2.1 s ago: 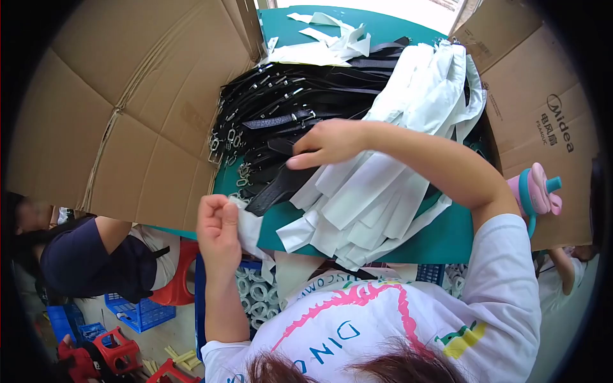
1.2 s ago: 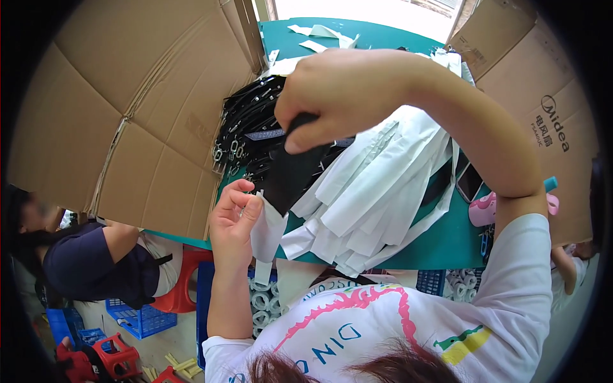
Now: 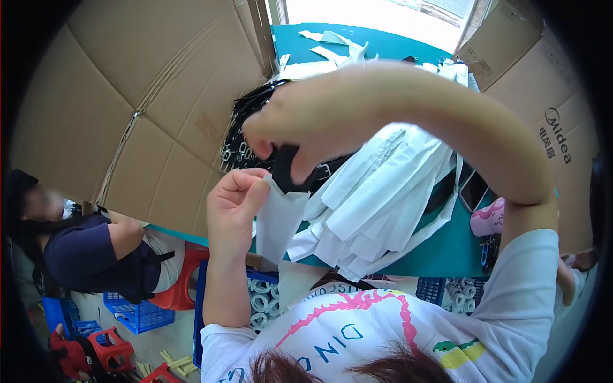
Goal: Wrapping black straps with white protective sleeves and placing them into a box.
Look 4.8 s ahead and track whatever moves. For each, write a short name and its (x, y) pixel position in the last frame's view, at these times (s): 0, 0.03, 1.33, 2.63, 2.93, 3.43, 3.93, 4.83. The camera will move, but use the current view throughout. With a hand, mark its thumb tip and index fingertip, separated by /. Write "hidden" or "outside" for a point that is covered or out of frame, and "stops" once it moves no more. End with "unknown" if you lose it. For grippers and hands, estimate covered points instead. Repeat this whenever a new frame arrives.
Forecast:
white protective sleeve: (279, 220) (277, 223) (428, 126) (439, 108) hidden hidden hidden hidden
white protective sleeve: hidden hidden hidden (391, 105) (373, 174) (309, 220) (300, 203) (253, 248)
left hand: (258, 183)/(259, 187) (257, 182)/(258, 186) (441, 121)/(427, 103) (387, 156)/(397, 149) (350, 276)/(338, 273) (243, 235)/(239, 230) (273, 226)/(271, 210) (250, 215)/(248, 212)
right hand: (302, 160)/(281, 139) (291, 175)/(274, 152) (474, 37)/(471, 36) (387, 104)/(374, 110) (380, 204)/(368, 152) (331, 252)/(323, 257) (311, 245)/(308, 243) (297, 161)/(298, 154)

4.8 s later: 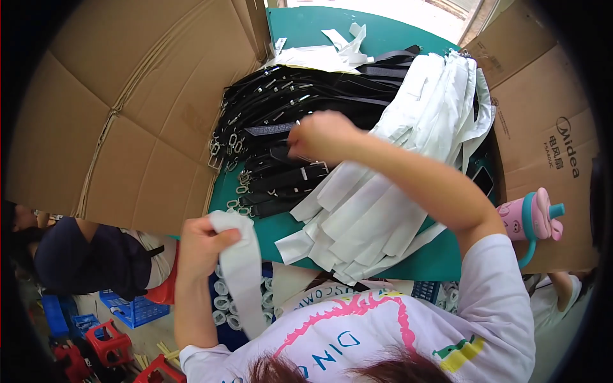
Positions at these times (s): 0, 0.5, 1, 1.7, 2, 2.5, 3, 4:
white protective sleeve: (243, 270) (264, 235) (283, 223) (300, 236) (309, 236) (314, 238) (323, 231) (311, 241)
black strap with metal clasps: (270, 129) (278, 111) (314, 145) (337, 188) (338, 200) (339, 201) (344, 200) (337, 195)
left hand: (239, 232)/(238, 226) (275, 207)/(270, 205) (289, 215)/(285, 210) (311, 230)/(304, 224) (318, 234)/(314, 225) (324, 235)/(323, 227) (330, 225)/(328, 220) (294, 220)/(306, 230)
right hand: (297, 162)/(298, 153) (296, 121)/(288, 106) (322, 127)/(330, 125) (346, 187)/(344, 177) (346, 196)/(344, 188) (346, 195)/(345, 189) (347, 200)/(343, 193) (341, 182)/(356, 157)

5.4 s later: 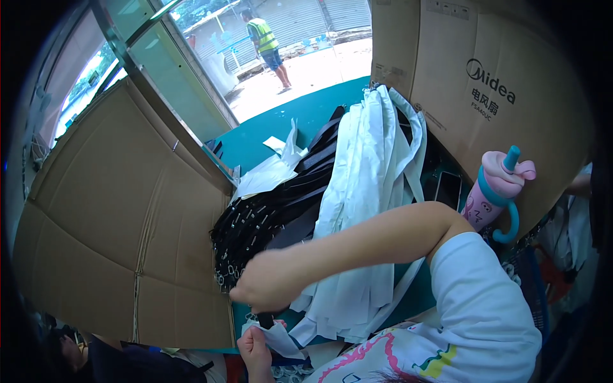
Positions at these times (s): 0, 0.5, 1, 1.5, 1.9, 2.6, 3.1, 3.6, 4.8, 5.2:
white protective sleeve: (278, 340) (280, 339) (286, 338) (281, 334) (245, 347) (257, 357) (244, 377) (245, 372) (268, 354) (287, 329)
black strap with metal clasps: (268, 314) (279, 294) (287, 310) (276, 311) (260, 302) (219, 332) outside (224, 373) hidden (291, 305)
left hand: (255, 322)/(272, 330) (256, 324)/(272, 327) (258, 315)/(274, 312) (265, 322)/(268, 322) (228, 337)/(234, 344) (244, 343)/(248, 348) (210, 371)/(215, 369) (224, 366)/(227, 369) (258, 341)/(258, 337) (296, 354)/(273, 319)
right hand: (261, 310)/(258, 297) (283, 280)/(282, 268) (264, 305)/(274, 294) (260, 306)/(258, 299) (263, 277)/(275, 271) (203, 320)/(218, 298) (185, 370)/(191, 350) (217, 366)/(211, 352) (264, 350)/(235, 339) (298, 323)/(278, 313)

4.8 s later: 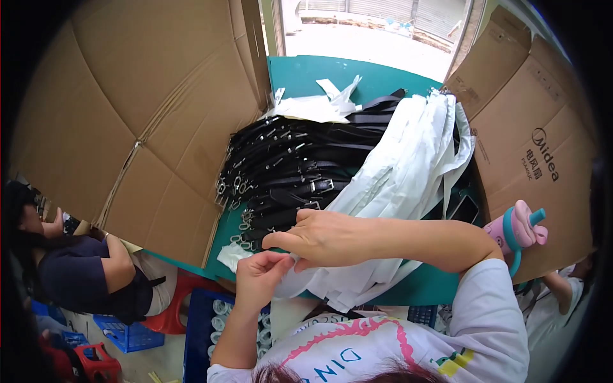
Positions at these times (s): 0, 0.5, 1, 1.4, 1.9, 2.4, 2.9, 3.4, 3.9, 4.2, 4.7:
white protective sleeve: (295, 281) (336, 255) (408, 150) (403, 140) (403, 140) hidden hidden hidden hidden hidden hidden
white protective sleeve: (329, 90) (329, 90) (329, 90) (329, 90) (347, 66) (352, 173) (316, 295) (317, 271) (308, 274) (303, 270) (290, 259)
black strap with metal clasps: hidden hidden hidden hidden hidden hidden hidden hidden hidden (288, 136) (279, 148)
left hand: (290, 260)/(291, 255) (335, 290)/(316, 239) (351, 212)/(354, 207) (376, 187)/(376, 173) (342, 129)/(318, 104) (301, 306)/(302, 288) (244, 280)/(237, 270) (289, 265)/(279, 243) (309, 264)/(307, 263) (300, 254)/(297, 253) (281, 237)/(277, 235)
right hand: (302, 273)/(270, 246) (358, 251)/(334, 231) (467, 70)/(463, 70) (389, 90)/(390, 84) (359, 49)/(356, 52) (480, 28)/(461, 15) (342, 273)/(345, 267) (337, 260)/(337, 255) (323, 201)/(323, 192) (288, 141)/(287, 137) (285, 149)/(284, 140)

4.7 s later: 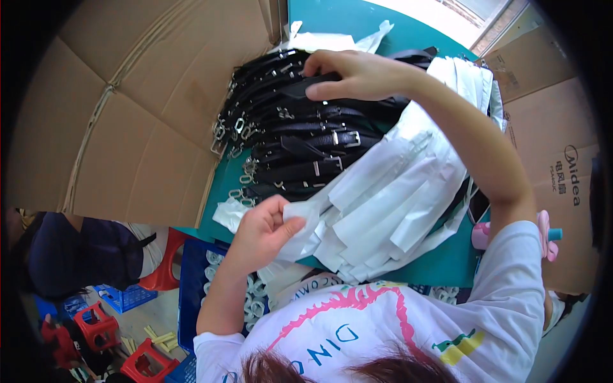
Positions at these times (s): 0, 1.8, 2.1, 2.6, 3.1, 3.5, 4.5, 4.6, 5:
white protective sleeve: (301, 230) (337, 250) (308, 257) (293, 271) (301, 250) (313, 249) (293, 267) (286, 268) (236, 286)
black strap with metal clasps: (308, 88) (384, 193) (369, 186) (350, 246) (352, 229) (358, 230) (398, 171) (331, 210) (304, 191)
left hand: (303, 222)/(296, 218) (357, 232)/(358, 227) (328, 237)/(332, 230) (310, 252)/(318, 235) (311, 228)/(307, 229) (339, 210)/(334, 210) (286, 229)/(279, 233) (281, 232)/(274, 236) (180, 252)/(184, 251)
right hand: (319, 90)/(316, 77) (382, 177)/(375, 169) (383, 147)/(401, 144) (341, 212)/(368, 186) (339, 202)/(368, 180) (338, 210)/(336, 202) (296, 228)/(286, 208) (315, 181)/(318, 172) (399, 163)/(395, 157)

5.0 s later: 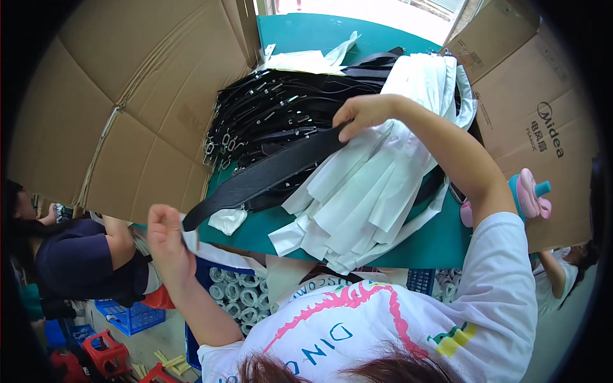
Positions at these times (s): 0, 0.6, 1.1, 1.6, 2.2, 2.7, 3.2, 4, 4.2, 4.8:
white protective sleeve: (218, 257) (247, 232) (254, 255) (283, 231) (240, 234) (266, 200) (397, 125) (388, 153) stops
black strap with metal clasps: (268, 174) (283, 127) (283, 184) (319, 162) (222, 216) (280, 129) hidden hidden hidden hidden
white protective sleeve: (341, 50) (341, 50) (341, 50) (341, 50) (341, 50) (341, 50) (341, 50) (341, 50) (343, 45) (364, 21)
left hand: (171, 211)/(174, 214) (228, 192)/(227, 194) (241, 192)/(236, 197) (274, 217)/(274, 208) (205, 228)/(204, 227) (265, 248)/(265, 216) (384, 144)/(380, 146) (377, 98)/(370, 82) (354, 93)/(350, 79) (354, 85)/(353, 53)
right hand: (341, 139)/(341, 137) (304, 85)/(300, 55) (315, 170)/(319, 156) (346, 116)/(337, 105) (227, 221)/(221, 202) (273, 170)/(280, 152) (482, 30)/(475, 22) (340, 42)/(336, 42) (345, 45)/(347, 47) (371, 1)/(360, 12)

